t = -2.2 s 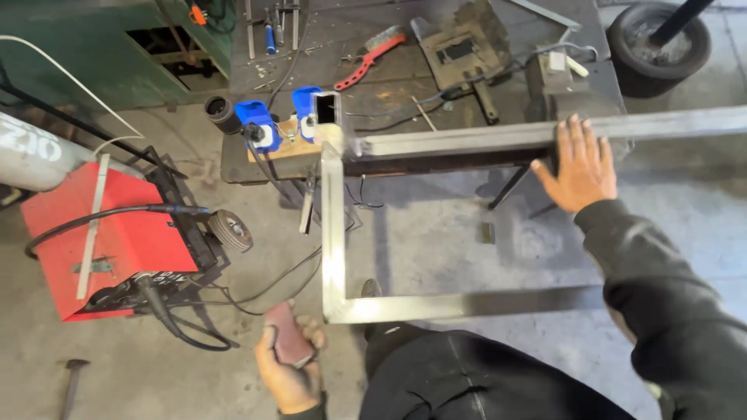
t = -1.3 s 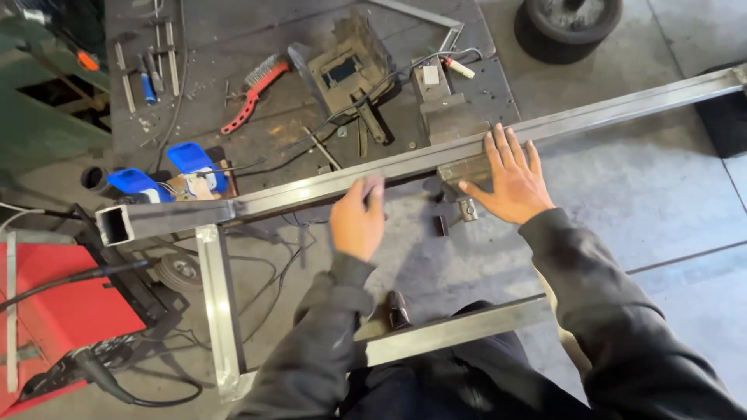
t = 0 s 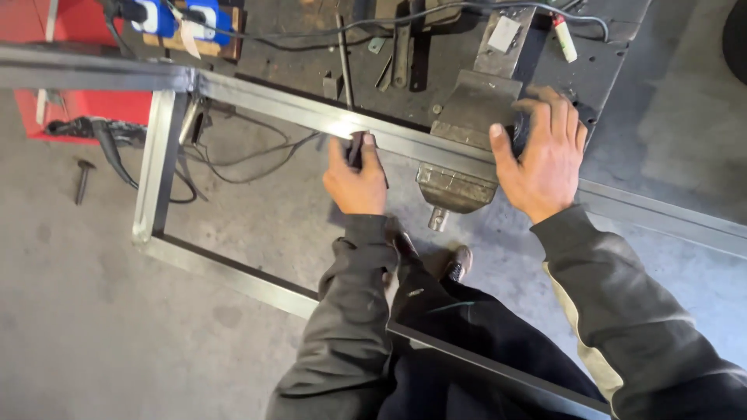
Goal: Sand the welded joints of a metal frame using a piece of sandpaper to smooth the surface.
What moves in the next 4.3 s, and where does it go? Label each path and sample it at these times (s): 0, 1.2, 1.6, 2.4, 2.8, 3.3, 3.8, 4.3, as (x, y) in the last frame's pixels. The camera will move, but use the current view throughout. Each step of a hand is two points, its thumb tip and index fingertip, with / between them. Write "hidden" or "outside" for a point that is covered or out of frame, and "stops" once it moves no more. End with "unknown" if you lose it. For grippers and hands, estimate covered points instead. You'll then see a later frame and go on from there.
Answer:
reddish-brown sandpaper piece: (358, 149) (352, 148) (410, 138) (382, 135) (402, 140) (433, 142) (277, 110) (355, 153)
left hand: (387, 143)/(376, 149) (370, 143)/(363, 151) (421, 146)/(411, 135) (386, 126)/(373, 126) (413, 142)/(399, 139) (423, 139)/(406, 133) (291, 116)/(274, 113) (356, 155)/(347, 143)
right hand: (488, 132)/(512, 112) (499, 125)/(516, 112) (503, 122)/(522, 111) (507, 125)/(525, 114) (515, 129)/(530, 115) (521, 137)/(534, 110) (504, 141)/(509, 116) (338, 180)/(352, 118)

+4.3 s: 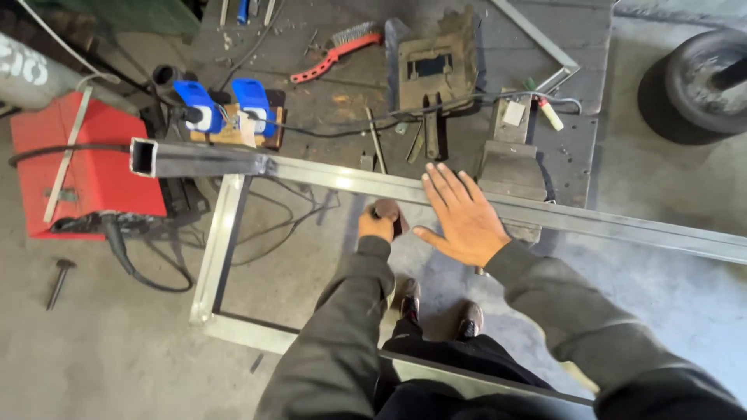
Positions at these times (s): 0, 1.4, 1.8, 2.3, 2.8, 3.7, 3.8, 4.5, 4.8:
reddish-brown sandpaper piece: (389, 213) (401, 148) (401, 148) (401, 148) (401, 148) (431, 138) (473, 172) (554, 202) (557, 208)
left hand: (392, 214)/(381, 205) (433, 355)/(406, 347) (417, 311)/(399, 304) (420, 249)/(423, 246) (375, 148)/(367, 143) (432, 146)/(428, 132) (480, 183)/(478, 159) (564, 198)/(563, 190) (552, 187)/(551, 196)
right hand: (414, 230)/(425, 177) (502, 418)/(489, 375) (514, 350)/(531, 298) (519, 243)/(532, 199) (509, 289)/(496, 275) (618, 235)/(620, 228) (623, 212)/(624, 204) (614, 213)/(613, 193) (613, 214)/(615, 195)

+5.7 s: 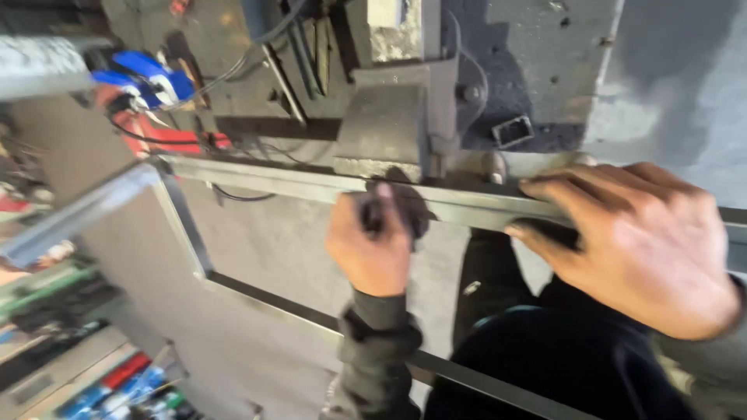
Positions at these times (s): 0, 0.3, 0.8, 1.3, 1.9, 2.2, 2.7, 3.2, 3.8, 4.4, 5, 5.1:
reddish-brown sandpaper piece: (383, 212) (437, 243) (477, 243) (497, 234) (420, 227) (486, 230) (509, 242) (516, 238) (524, 233) (462, 296) (422, 337) (424, 341)
left hand: (404, 205)/(400, 231) (412, 221)/(412, 228) (454, 240)/(455, 226) (459, 232)/(466, 209) (450, 231)/(455, 224) (526, 233)/(525, 215) (516, 224)/(509, 237) (579, 254)/(571, 234) (565, 257)/(556, 241) (588, 256)/(581, 236) (402, 323)/(396, 300) (408, 329)/(402, 306)
right hand: (529, 221)/(546, 187) (526, 228)/(539, 191) (550, 230)/(541, 196) (579, 205)/(571, 176) (632, 191)/(613, 175) (746, 194)/(745, 135) outside outside outside outside (481, 283)/(478, 213) (454, 281)/(442, 215)

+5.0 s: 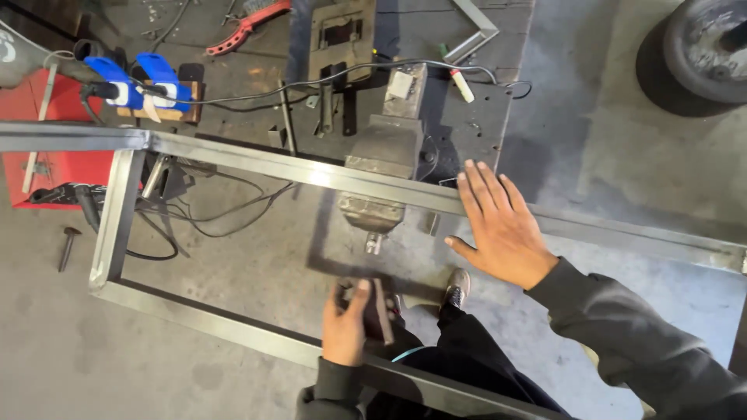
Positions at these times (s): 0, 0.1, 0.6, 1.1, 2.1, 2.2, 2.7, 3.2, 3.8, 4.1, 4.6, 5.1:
reddish-brown sandpaper piece: (376, 310) (374, 319) (319, 202) (342, 220) (446, 226) (439, 225) (447, 235) (425, 241) (443, 228) (427, 222) (436, 228) (436, 236)
left hand: (373, 280)/(358, 277) (371, 293)/(364, 282) (323, 197)/(316, 191) (341, 219)/(343, 208) (344, 236)/(351, 230) (365, 245)/(369, 242) (443, 229)/(434, 242) (436, 241)/(426, 235) (430, 227)/(431, 223) (424, 225)/(428, 222) (438, 229)/(435, 226) (444, 232)/(438, 229)
right hand: (445, 239)/(459, 176) (422, 243)/(434, 180) (381, 283)/(383, 239) (366, 316)/(382, 305) (457, 215)/(469, 215) (452, 214)/(459, 216) (449, 234)/(457, 230) (475, 255)/(466, 237) (500, 198)/(502, 201) (500, 196)/(504, 199) (496, 196)/(503, 193) (490, 207)/(491, 202)

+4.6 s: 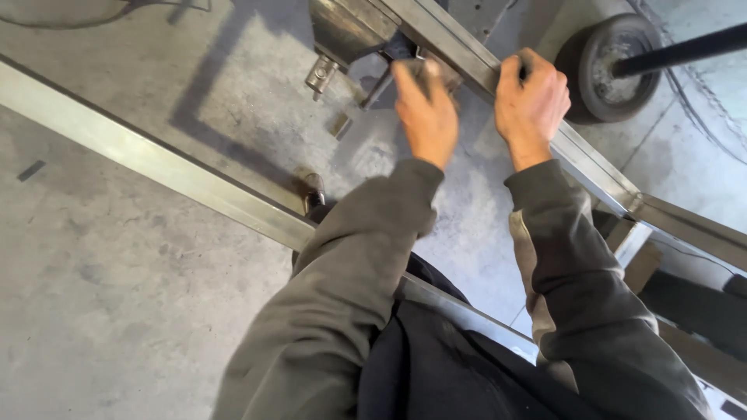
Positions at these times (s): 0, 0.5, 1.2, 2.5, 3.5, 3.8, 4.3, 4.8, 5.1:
reddish-brown sandpaper piece: (434, 75) (419, 91) (377, 102) (220, 25) (446, 76) (450, 76) (419, 83) (416, 73) (420, 56)
left hand: (440, 74)/(430, 74) (436, 87)/(421, 86) (383, 102)/(370, 84) (290, 81)/(209, 62) (452, 88)/(439, 79) (449, 87)/(435, 74) (435, 88)/(422, 82) (431, 82)/(419, 69) (432, 72)/(423, 60)
right hand: (516, 63)/(516, 67) (513, 69)/(507, 68) (632, 416)/(624, 374) (668, 69)/(654, 63) (335, 17)/(304, 19) (336, 37)/(318, 17) (339, 32)/(324, 13) stops

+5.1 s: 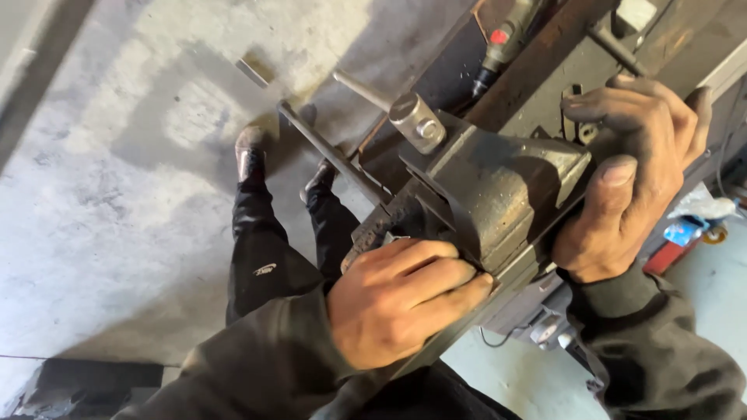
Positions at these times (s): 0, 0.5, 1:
left hand: (459, 296)/(480, 285) (463, 296)/(481, 286) (473, 291)/(483, 290)

